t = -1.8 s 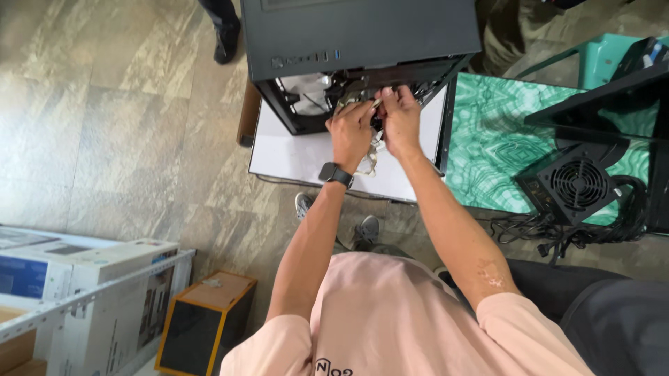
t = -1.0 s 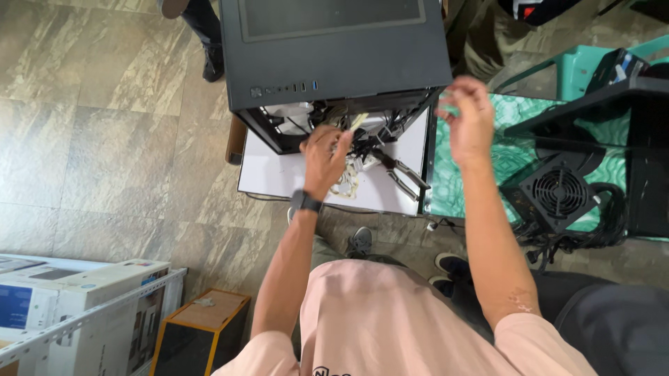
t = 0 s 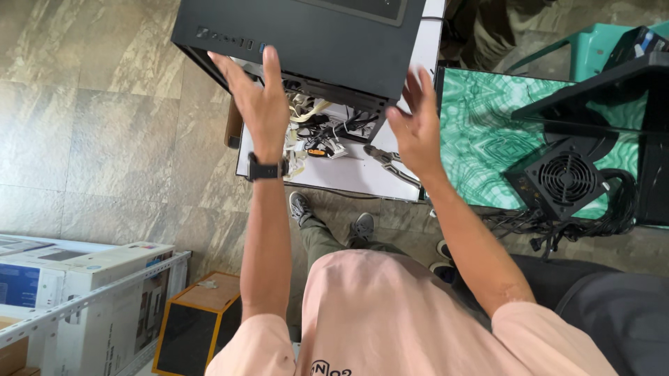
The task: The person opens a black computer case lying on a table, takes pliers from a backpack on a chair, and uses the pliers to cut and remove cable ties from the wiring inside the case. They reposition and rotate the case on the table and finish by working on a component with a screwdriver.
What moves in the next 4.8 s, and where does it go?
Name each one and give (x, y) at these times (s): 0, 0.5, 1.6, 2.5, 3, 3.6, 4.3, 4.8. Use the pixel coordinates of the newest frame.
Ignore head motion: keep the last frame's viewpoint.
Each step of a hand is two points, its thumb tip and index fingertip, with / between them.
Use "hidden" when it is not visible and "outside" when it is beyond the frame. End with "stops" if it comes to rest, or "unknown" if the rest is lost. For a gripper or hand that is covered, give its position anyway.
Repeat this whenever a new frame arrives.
black computer case: (308, 52) (305, 32) (305, 32) (310, 39) (334, 61) (312, 116) (304, 83) (310, 72)
black-handled pliers: (392, 165) (393, 161) (467, 154) (466, 159) stops
orange and black screwdriver: (320, 153) (320, 153) (503, 130) hidden hidden hidden hidden hidden
left hand: (272, 54)/(213, 52) (354, 166)/(358, 159) (462, 137)/(466, 122) (393, 97)/(397, 76) (342, 149)/(350, 130) (226, 121)/(231, 102) (361, 166)/(333, 152) (326, 155)/(321, 157)
right hand: (391, 115)/(415, 77) (396, 176)/(403, 148) (472, 161)/(482, 151) outside (428, 38)/outside (386, 160)/(397, 123) (396, 108)/(388, 78) (377, 64)/(358, 60)

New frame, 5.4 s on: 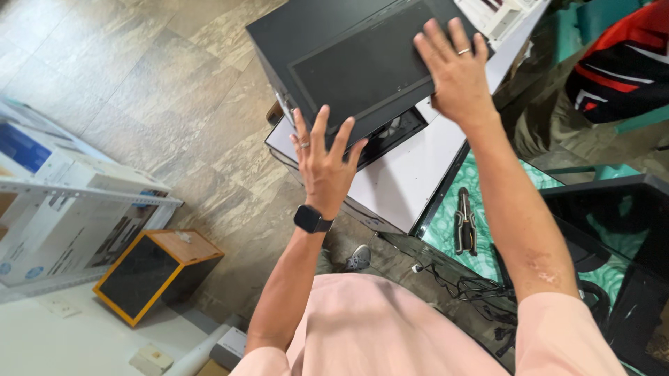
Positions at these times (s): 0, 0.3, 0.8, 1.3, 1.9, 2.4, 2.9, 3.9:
black computer case: (364, 68) (367, 72) (354, 71) (345, 62) (353, 54) (352, 54) (352, 53) (386, 63)
left hand: (363, 143)/(350, 123) (345, 143)/(336, 129) (298, 27)/outside outside outside outside outside (378, 145)/(369, 128)
right hand: (430, 80)/(420, 40) (438, 86)/(417, 61) outside outside (300, 64)/(291, 44) (286, 40)/(288, 37) (322, 55)/(321, 21) (432, 66)/(427, 65)

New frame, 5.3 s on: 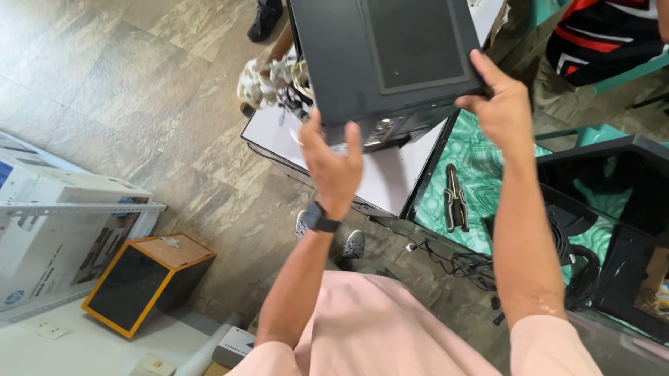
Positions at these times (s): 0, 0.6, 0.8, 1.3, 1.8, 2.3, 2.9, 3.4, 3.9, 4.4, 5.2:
black computer case: (389, 63) (393, 54) (385, 52) (384, 41) (383, 53) stops
bundle of white cables: (272, 84) (272, 84) (272, 84) (272, 84) (350, 136) (348, 138) (351, 120) (335, 135) (346, 143) (339, 143) (333, 133)
left hand: (352, 126)/(317, 109) (428, 154)/(427, 123) (360, 96)/(363, 76) (296, 49)/(319, 21) (325, 68)/(325, 46) (324, 76)/(325, 57) (383, 150)/(388, 134) (330, 189)/(347, 191) (341, 121)/(339, 116) (342, 140)/(345, 127) (349, 160)/(354, 133)
right hand: (456, 100)/(469, 48) (486, 79)/(490, 59) (411, 138)/(468, 81) (416, 131)/(462, 77) (404, 133)/(402, 128) (395, 127)/(386, 131) (356, 161)/(349, 160) (363, 163)/(360, 165) (367, 197)/(362, 176) (382, 150)/(376, 141) (364, 145)/(371, 141)

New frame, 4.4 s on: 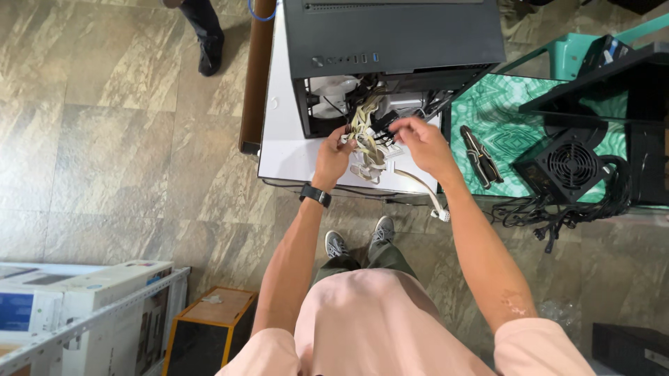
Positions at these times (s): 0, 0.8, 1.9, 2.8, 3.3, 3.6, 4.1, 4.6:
bundle of white cables: (366, 146) (369, 141) (371, 146) (377, 136) (382, 138) (373, 133) (375, 133) (368, 132)
bundle of thin black cables: (389, 127) (382, 131) (380, 135) (384, 134) (383, 133) (385, 139) (397, 142) (392, 131)
left hand: (355, 141)/(352, 128) (376, 158)/(373, 132) (369, 147)/(368, 147) (374, 147)/(373, 137) (367, 146)/(372, 136) (353, 147)/(363, 137) (365, 149)/(368, 134) (343, 149)/(343, 140)
right hand: (400, 137)/(390, 131) (380, 139)/(384, 132) (378, 146)/(383, 148) (385, 145)/(389, 137) (377, 145)/(383, 140) (391, 152)/(389, 142) (404, 161)/(401, 154) (381, 144)/(384, 122)

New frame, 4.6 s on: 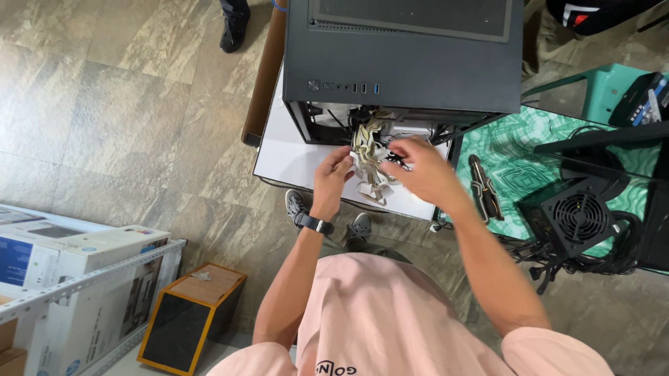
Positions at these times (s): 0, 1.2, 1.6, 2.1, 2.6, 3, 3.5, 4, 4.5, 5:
bundle of white cables: (369, 160) (396, 155) (394, 159) (398, 156) (390, 141) (408, 142) (390, 137) (383, 163) (356, 160) (357, 158)
bundle of thin black cables: (397, 159) hidden hidden hidden (357, 149) stops
left hand: (348, 160)/(349, 151) (345, 167)/(341, 163) (345, 167)/(343, 151) (335, 161)/(336, 151) (333, 153)/(330, 146) (333, 154)/(333, 149) (362, 162)/(351, 161) (382, 147)/(368, 139) (366, 150)/(348, 133) (355, 144)/(341, 117)
right hand: (384, 169)/(392, 145) (414, 135)/(406, 133) (407, 142)/(402, 137) (353, 182)/(352, 157) (383, 147)/(388, 152) (437, 157)/(430, 162) (411, 164)/(401, 162) (382, 210)/(370, 197) (462, 165)/(465, 155) (463, 161)/(481, 102)

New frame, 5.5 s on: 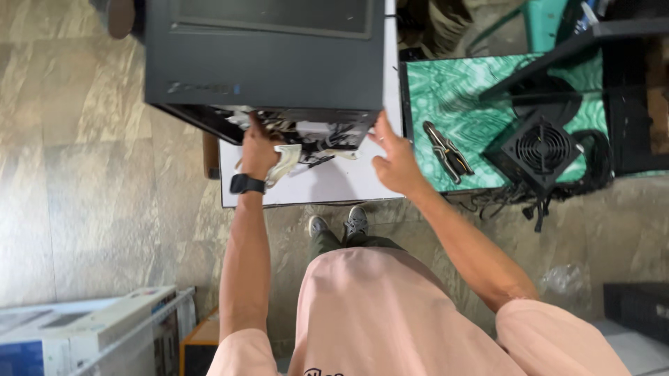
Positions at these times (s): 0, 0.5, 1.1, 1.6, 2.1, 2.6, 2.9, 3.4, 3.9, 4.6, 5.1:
black computer case: (267, 68) (257, 70) (382, 74) stops
orange and black screwdriver: hidden hidden hidden hidden (413, 152) (399, 145) (396, 147) (390, 146) (390, 139) stops
bundle of white cables: (284, 159) (277, 167) (273, 164) (271, 155) stops
left hand: (284, 140)/(247, 103) (281, 152)/(257, 125) (250, 187)/(247, 179) (365, 171)/(367, 160) (382, 153)/(381, 143) (359, 140)/(362, 135) (369, 142)/(374, 139) (362, 140)/(367, 137) (363, 138)/(368, 134) (358, 135)/(363, 132) (358, 134)/(365, 133)
right hand: (380, 154)/(380, 104) (395, 155)/(388, 140) (443, 162)/(447, 154) (439, 165)/(442, 150) (418, 155)/(410, 144) (407, 150)/(398, 147) (405, 147)/(396, 150) (397, 144)/(389, 150) (396, 142)/(389, 139) (398, 132)/(397, 148) (394, 141)/(394, 148)

